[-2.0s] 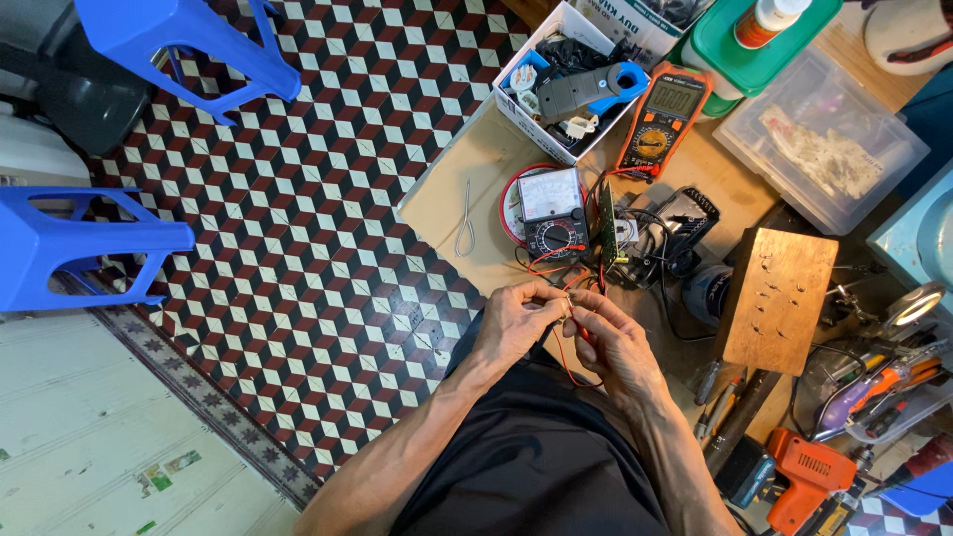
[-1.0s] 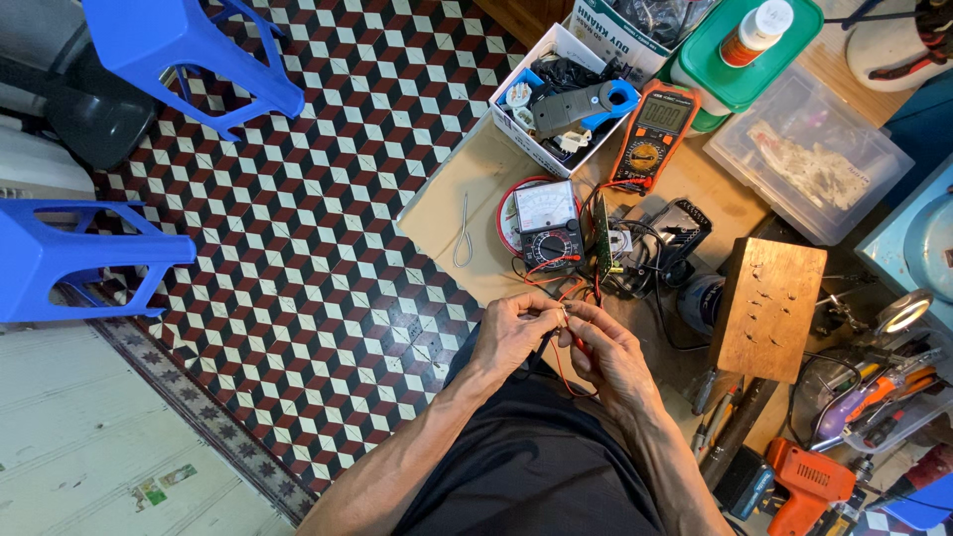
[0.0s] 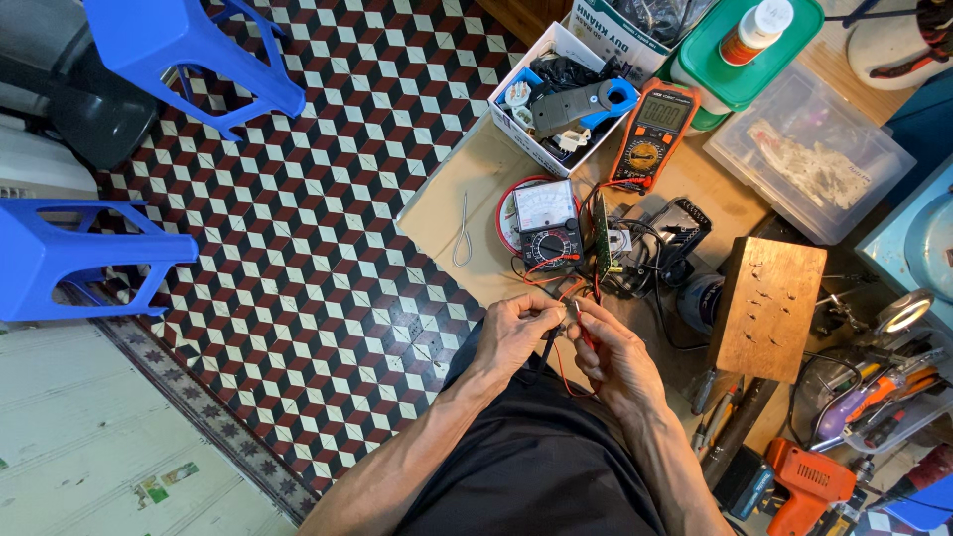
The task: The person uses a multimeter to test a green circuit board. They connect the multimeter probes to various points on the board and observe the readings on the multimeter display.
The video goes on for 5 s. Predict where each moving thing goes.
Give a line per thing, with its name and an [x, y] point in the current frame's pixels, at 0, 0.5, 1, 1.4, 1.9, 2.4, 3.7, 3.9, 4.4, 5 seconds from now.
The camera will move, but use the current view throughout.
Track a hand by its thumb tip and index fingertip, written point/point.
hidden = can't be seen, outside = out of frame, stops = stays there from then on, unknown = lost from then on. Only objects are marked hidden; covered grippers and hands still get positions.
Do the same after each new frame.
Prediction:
red multimeter probe: [587, 338] [587, 338] [587, 338] [586, 338] [586, 338] [587, 340] [586, 391] [587, 409] [599, 412] [570, 368]
black multimeter probe: [548, 345] [548, 345] [546, 347] [546, 347] [546, 347] [547, 348] [543, 379] [544, 392] [557, 396] [516, 363]
left hand: [559, 312]/[560, 311] [559, 312]/[559, 312] [557, 313]/[559, 311] [556, 313]/[557, 313] [555, 313]/[556, 313] [557, 315]/[558, 312] [575, 354]/[580, 350] [580, 373]/[580, 370] [594, 374]/[595, 372] [560, 335]/[560, 335]
right hand: [590, 319]/[575, 300] [590, 319]/[575, 300] [588, 319]/[573, 300] [588, 320]/[573, 300] [588, 320]/[572, 300] [589, 319]/[574, 301] [601, 378]/[595, 351] [604, 400]/[602, 371] [617, 405]/[613, 375] [584, 357]/[579, 334]

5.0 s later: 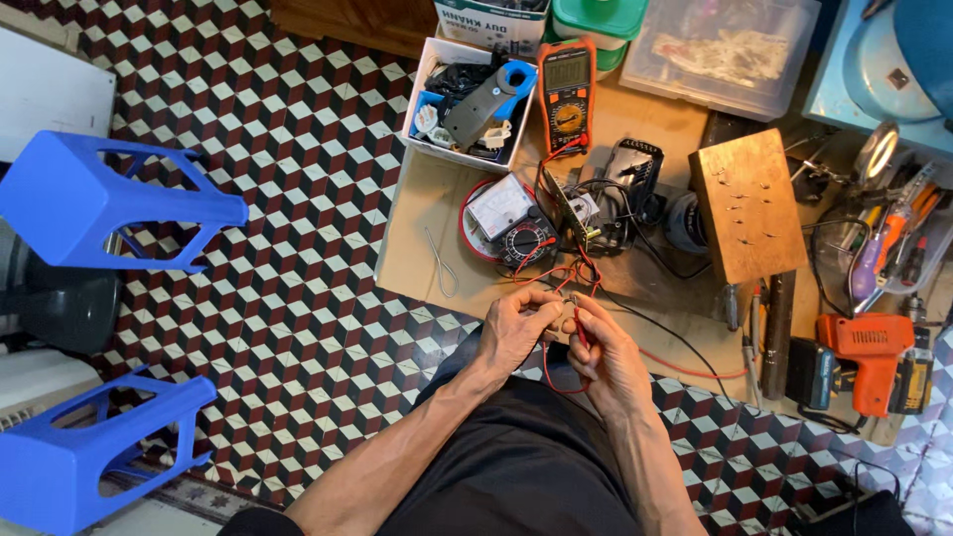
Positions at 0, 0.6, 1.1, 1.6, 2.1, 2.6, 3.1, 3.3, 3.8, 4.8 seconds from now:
red multimeter probe: [581, 332] [535, 312] [569, 317] [599, 352] [604, 352] [604, 354] [617, 352] [644, 356] [659, 357] [613, 317]
black multimeter probe: [529, 351] [496, 335] hidden hidden hidden [523, 352] [609, 337] [634, 369] [635, 375] [598, 330]
left hand: [556, 306]/[557, 306] [508, 285]/[511, 287] [498, 242]/[499, 243] [514, 243]/[512, 245] [512, 240]/[509, 241] [547, 288]/[548, 296] [623, 303]/[632, 321] [629, 310]/[622, 313] [659, 328]/[664, 346] [609, 301]/[616, 303]
right hand: [587, 316]/[575, 297] [534, 289]/[523, 273] [571, 298]/[566, 282] [607, 338]/[599, 325] [613, 335]/[605, 323] [614, 334]/[600, 320] [602, 343]/[600, 334] [640, 355]/[627, 357] [650, 355]/[633, 361] [651, 308]/[635, 288]

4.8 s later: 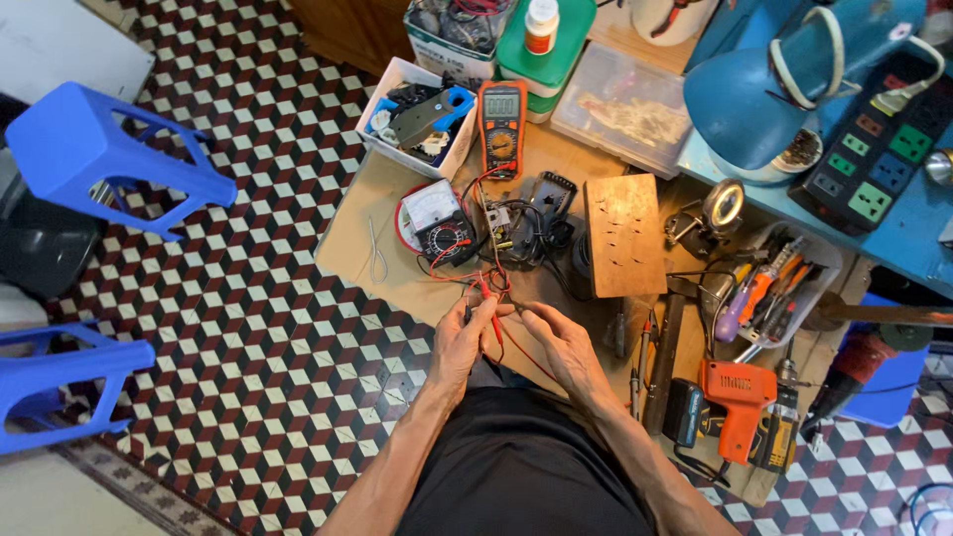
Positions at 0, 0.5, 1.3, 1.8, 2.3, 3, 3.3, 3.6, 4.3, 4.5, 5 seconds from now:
red multimeter probe: [494, 319] [542, 318] [509, 262] [559, 264] [558, 255] [511, 270] [535, 295] hidden hidden hidden hidden
black multimeter probe: [479, 328] [477, 292] [457, 248] hidden hidden hidden hidden hidden [484, 284] [486, 276] [487, 273]
green circuit board: [493, 226] [493, 226] [491, 224] [524, 220] [515, 219] [496, 222] [493, 240] [496, 244] [496, 247] [503, 243] [508, 242]
left hand: [490, 302]/[502, 308] [503, 285]/[492, 278] [473, 242]/[476, 244] [488, 230]/[500, 245] [501, 249]/[506, 258] [497, 207]/[501, 241] [476, 213]/[496, 241] [472, 218]/[506, 240] [470, 221]/[510, 251] [476, 213]/[504, 248] [485, 210]/[503, 247]
right hand: [526, 315]/[526, 302] [545, 285]/[537, 279] [498, 254]/[508, 254] [540, 253]/[534, 267] [537, 248]/[533, 259] [492, 269]/[502, 246] [533, 295]/[531, 284] [532, 293]/[528, 284] [522, 292]/[518, 278] [522, 281]/[520, 266] [526, 281]/[524, 268]

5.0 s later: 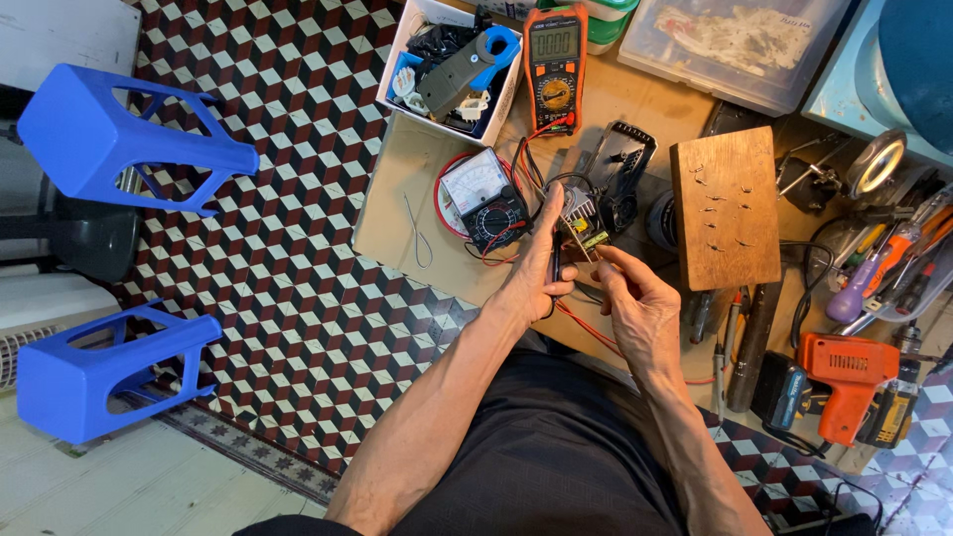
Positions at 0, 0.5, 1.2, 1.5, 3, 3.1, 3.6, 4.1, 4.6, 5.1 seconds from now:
green circuit board: [578, 222] [577, 221] [567, 208] [563, 217] [565, 212] stops
left hand: [548, 188]/[571, 226] [568, 189]/[584, 231] [537, 224]/[566, 241] [558, 254]/[562, 259] [572, 255]/[575, 253] stops

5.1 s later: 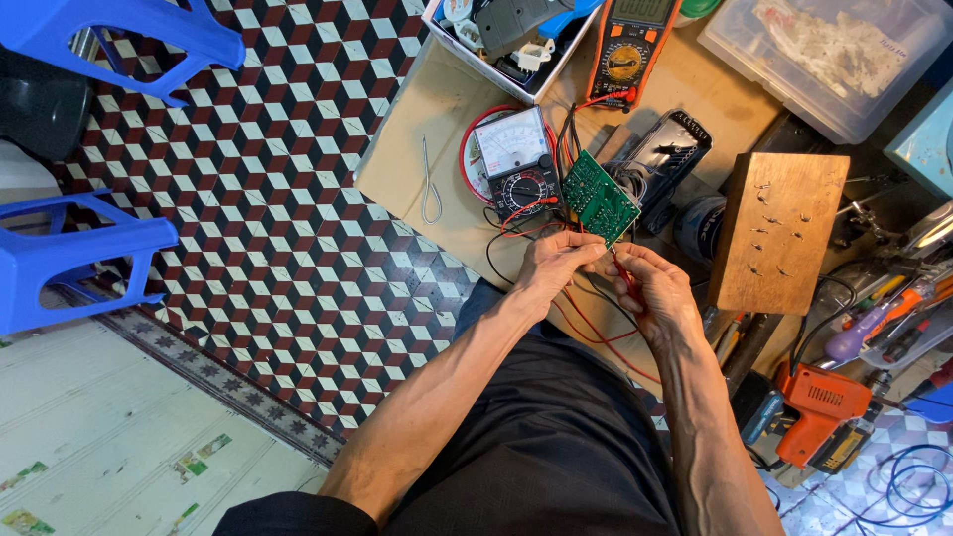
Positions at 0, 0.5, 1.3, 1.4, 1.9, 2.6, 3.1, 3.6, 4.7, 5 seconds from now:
left hand: [600, 249]/[598, 245] [601, 249]/[600, 243] [598, 244]/[599, 241] [598, 245]/[599, 242] [596, 240]/[585, 234] [589, 238]/[579, 227] [578, 255]/[584, 240] [579, 250]/[579, 239] [543, 177]/[477, 160] [562, 151]/[472, 141]
right hand: [625, 255]/[616, 252] [623, 255]/[616, 251] [623, 252]/[614, 249] [623, 252]/[614, 249] [616, 248]/[609, 244] [615, 248]/[614, 243] [601, 246]/[589, 242] [608, 246]/[599, 236] [617, 245]/[615, 238] [617, 251]/[615, 245]

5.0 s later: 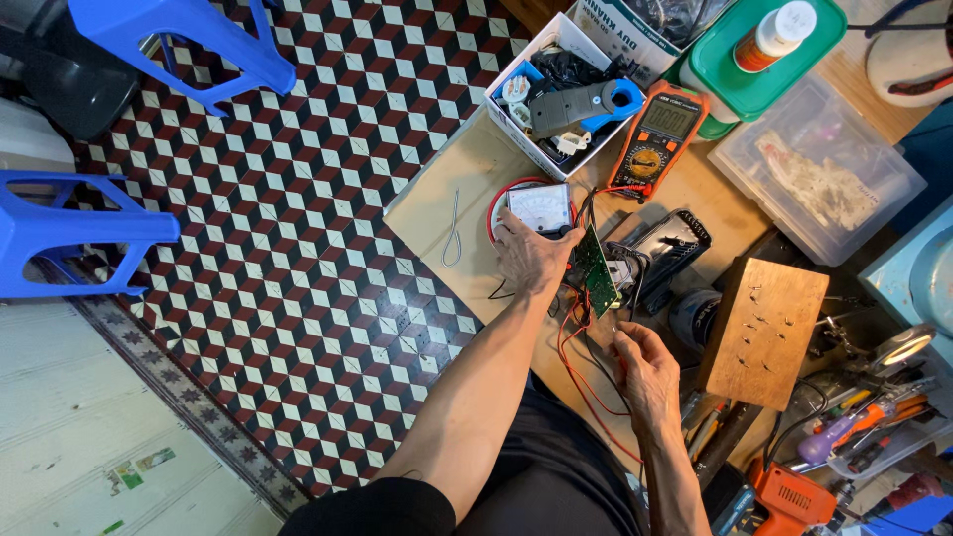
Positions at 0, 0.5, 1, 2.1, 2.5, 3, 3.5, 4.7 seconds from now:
black multimeter probe: hidden hidden hidden hidden hidden [531, 296] [563, 307] [567, 329]
green circuit board: [597, 274] [597, 274] [597, 274] [597, 274] [597, 274] [597, 274] [597, 278] [615, 299]
left hand: [580, 235]/[502, 210] [575, 245]/[497, 199] [571, 243]/[504, 188] [567, 238]/[500, 189] [556, 238]/[496, 200] [537, 305]/[540, 292] [589, 304]/[580, 312] [596, 285]/[597, 300]

